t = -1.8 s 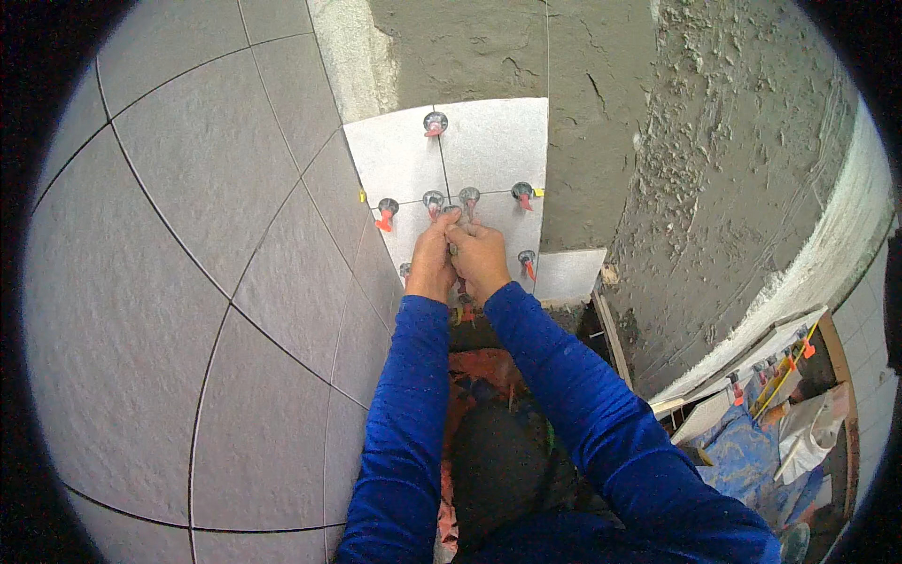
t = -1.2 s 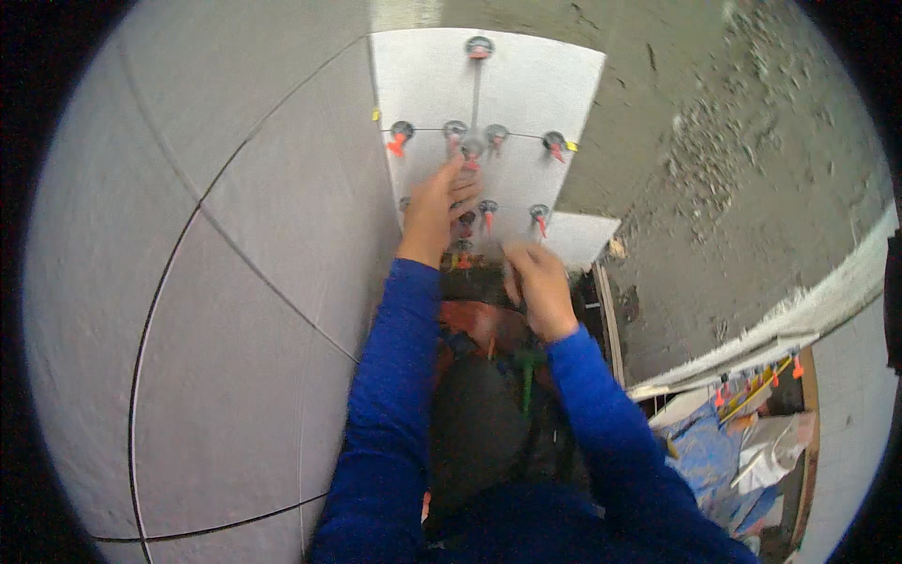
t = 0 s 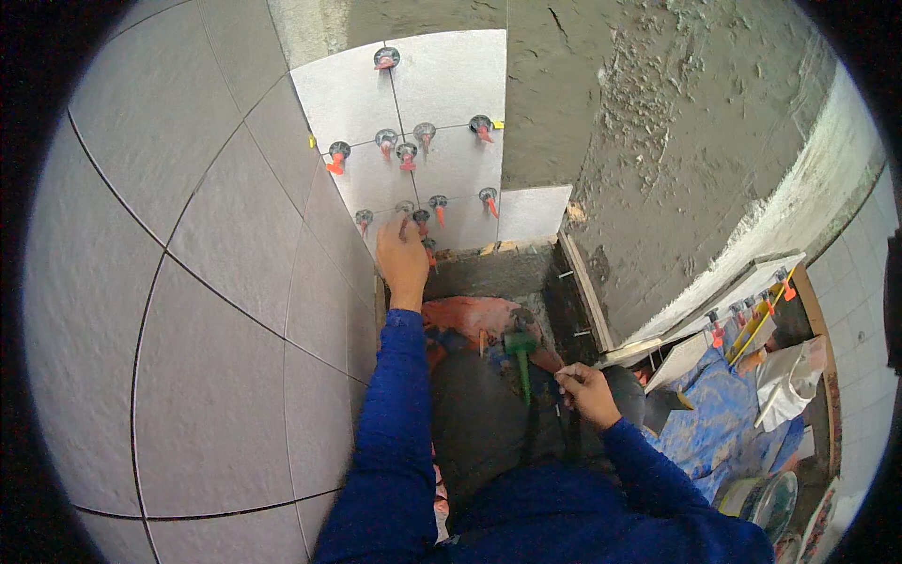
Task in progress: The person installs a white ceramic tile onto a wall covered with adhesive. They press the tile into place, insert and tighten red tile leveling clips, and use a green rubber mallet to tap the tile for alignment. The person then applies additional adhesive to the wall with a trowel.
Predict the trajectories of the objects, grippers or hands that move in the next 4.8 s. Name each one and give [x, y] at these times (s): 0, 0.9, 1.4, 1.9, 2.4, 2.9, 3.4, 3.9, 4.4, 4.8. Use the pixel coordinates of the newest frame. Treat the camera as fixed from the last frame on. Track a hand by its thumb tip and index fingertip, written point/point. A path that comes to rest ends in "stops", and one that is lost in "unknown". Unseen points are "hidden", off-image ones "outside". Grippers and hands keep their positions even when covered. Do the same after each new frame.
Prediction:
left hand: [409, 222]/[403, 214] [448, 165]/[431, 139] [459, 133]/[464, 146] [409, 142]/[442, 155] [463, 147]/[464, 161] [485, 62]/[477, 52] [504, 67]/[490, 52] [517, 75]/[507, 60] [494, 68]/[477, 51] [481, 75]/[479, 59]
right hand: [559, 377]/[557, 379] [554, 381]/[550, 382] [546, 280]/[542, 280] [524, 217]/[522, 218] [635, 245]/[629, 248] unknown

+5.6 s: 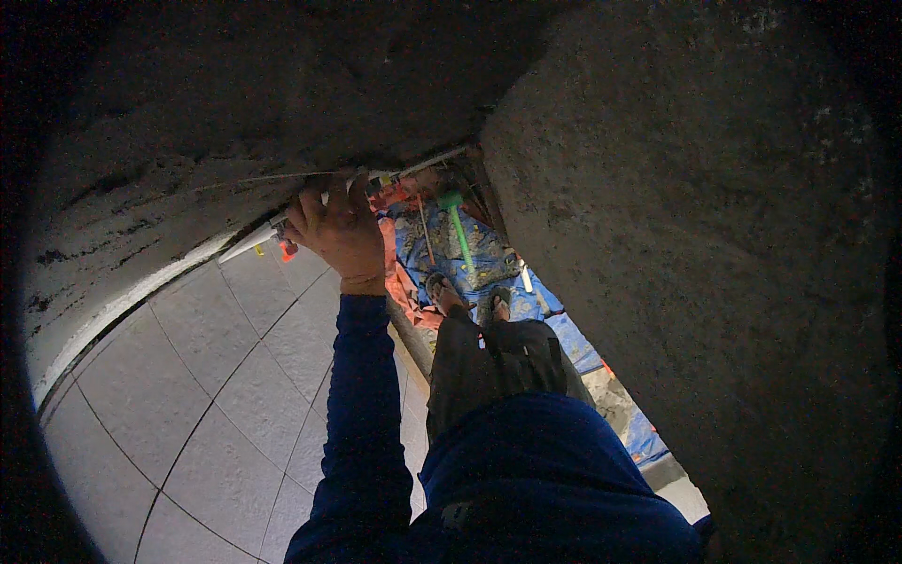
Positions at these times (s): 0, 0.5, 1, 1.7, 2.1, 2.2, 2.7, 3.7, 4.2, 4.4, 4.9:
left hand: [361, 179]/[347, 175] [364, 179]/[353, 173] [365, 178]/[351, 170] [369, 189]/[350, 175] [378, 223]/[361, 197] [386, 246]/[372, 224] [325, 291]/[339, 288] [239, 258]/[256, 239] [431, 335]/[429, 333] [412, 336]/[406, 336] [421, 373]/[410, 369]

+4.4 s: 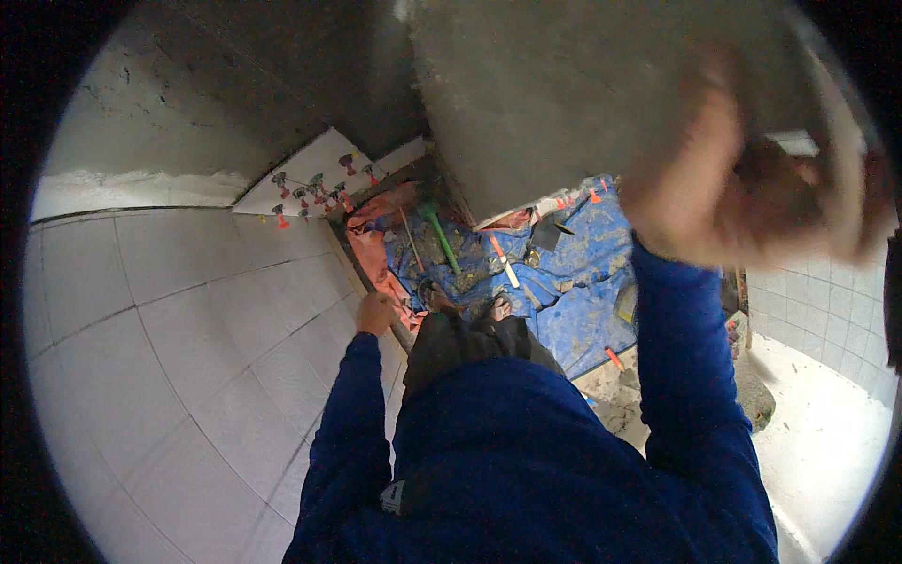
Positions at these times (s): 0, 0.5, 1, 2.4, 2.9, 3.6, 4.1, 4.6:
orange-handled trowel: [619, 365] [619, 365] [619, 365] [619, 365] [619, 365] [622, 375] [657, 419] [692, 469]
blue-and-white-handled trowel: hidden [596, 403] [596, 403] [596, 403] [596, 403] [613, 423] [633, 449] [643, 465]
left hand: [391, 301]/[387, 305] [406, 344]/[396, 342] [404, 298]/[400, 307] [609, 367]/[607, 364] [602, 354]/[606, 349] [614, 373]/[614, 369] [653, 417]/[652, 412] [689, 467]/[685, 461]

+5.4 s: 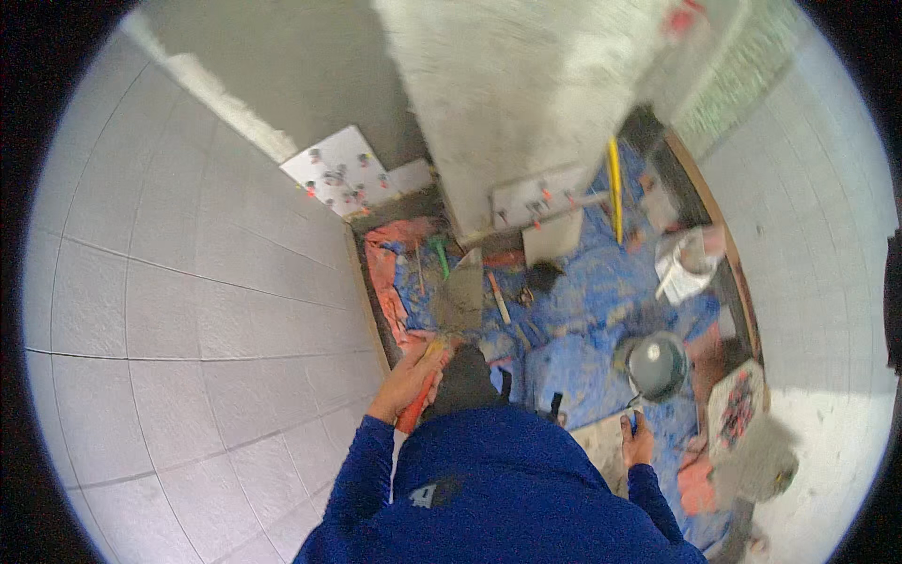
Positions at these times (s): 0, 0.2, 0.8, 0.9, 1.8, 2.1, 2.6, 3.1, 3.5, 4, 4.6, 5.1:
orange-handled trowel: [444, 338] [363, 278] [278, 245] [276, 245] [334, 235] [334, 252] [327, 244] [296, 205] [296, 206] [311, 227] [314, 228] [307, 226]
blue-and-white-handled trowel: [633, 417] [567, 337] [323, 195] [322, 189] [327, 144] [336, 152] [325, 137] [343, 154] [333, 166] [321, 148] [316, 148] [333, 126]
left hand: [441, 356]/[445, 353] [369, 295]/[373, 290] [287, 262]/[291, 254] [285, 260]/[289, 253] [337, 247]/[338, 238] [334, 258]/[337, 253] [329, 250]/[333, 244] [301, 210]/[306, 208] [299, 210]/[305, 210] [313, 230]/[319, 228] [318, 234]/[322, 231] [311, 229]/[315, 228]
right hand: [620, 422]/[633, 414] [556, 350]/[568, 338] [327, 209]/[323, 184] [328, 203]/[324, 179] [332, 153]/[327, 140] [338, 156]/[338, 146] [329, 138]/[336, 136] [343, 156]/[341, 144] [337, 169]/[329, 157] [324, 153]/[329, 144] [319, 149]/[327, 144] [336, 134]/[339, 126]

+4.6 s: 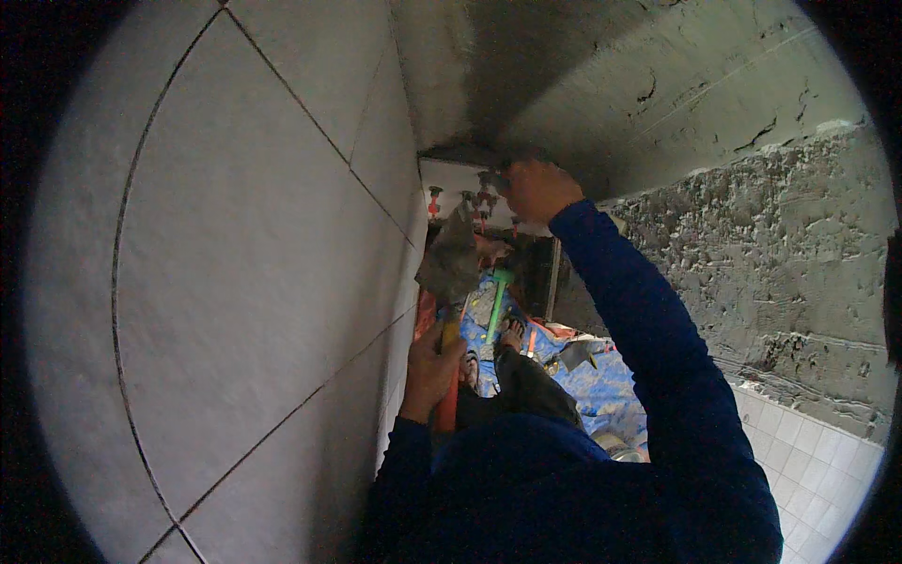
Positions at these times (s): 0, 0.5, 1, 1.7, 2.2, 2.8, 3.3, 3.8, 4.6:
blue-and-white-handled trowel: [500, 176] [565, 194] [538, 278] [502, 190] [502, 175] [508, 178] [519, 179] [510, 188] [565, 256]
right hand: [511, 191]/[518, 182] [574, 227]/[576, 207] [547, 305]/[546, 274] [512, 209]/[514, 190] [516, 188]/[526, 183] [516, 193]/[527, 189] [525, 200]/[533, 188] [518, 208]/[521, 191] [556, 271]/[568, 245]

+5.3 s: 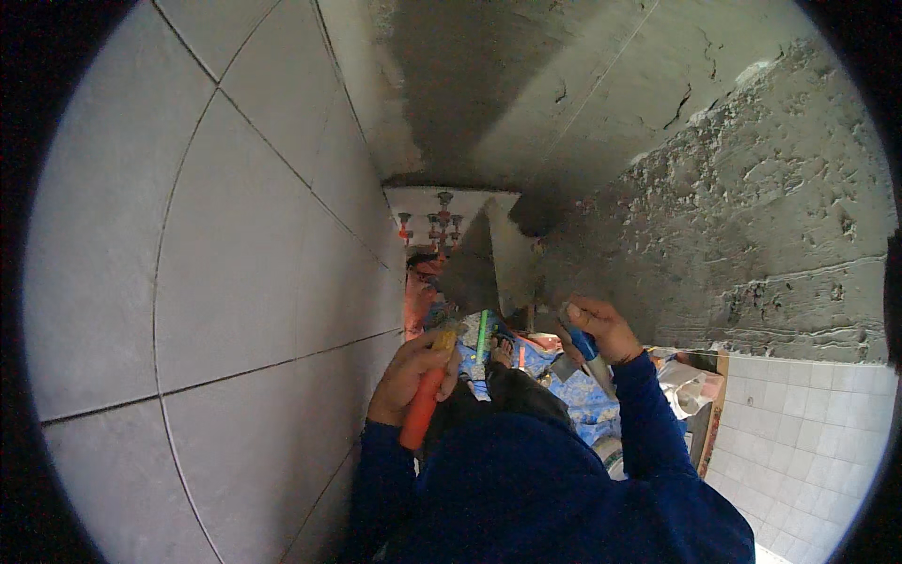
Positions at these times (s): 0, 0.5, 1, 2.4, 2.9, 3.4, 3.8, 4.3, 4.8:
orange-handled trowel: [450, 327] [432, 311] [449, 325] [428, 331] [426, 317] [449, 328] [434, 330] [432, 327] [427, 326]
blue-and-white-handled trowel: [561, 316] [554, 320] [529, 231] [501, 197] [523, 296] [515, 220] [503, 202] [530, 208] [520, 218]
left hand: [445, 354]/[458, 340] [439, 344]/[447, 321] [458, 354]/[457, 343] [440, 351]/[441, 344] [441, 340]/[441, 321] [460, 353]/[457, 331] [447, 355]/[442, 332] stops
right hand: [570, 313]/[558, 323] [561, 341]/[561, 314] [529, 263]/[528, 235] [504, 209]/[519, 206] [530, 317]/[527, 293] [521, 247]/[520, 222] [516, 216]/[521, 213] [534, 229]/[540, 216] [522, 229]/[526, 217]

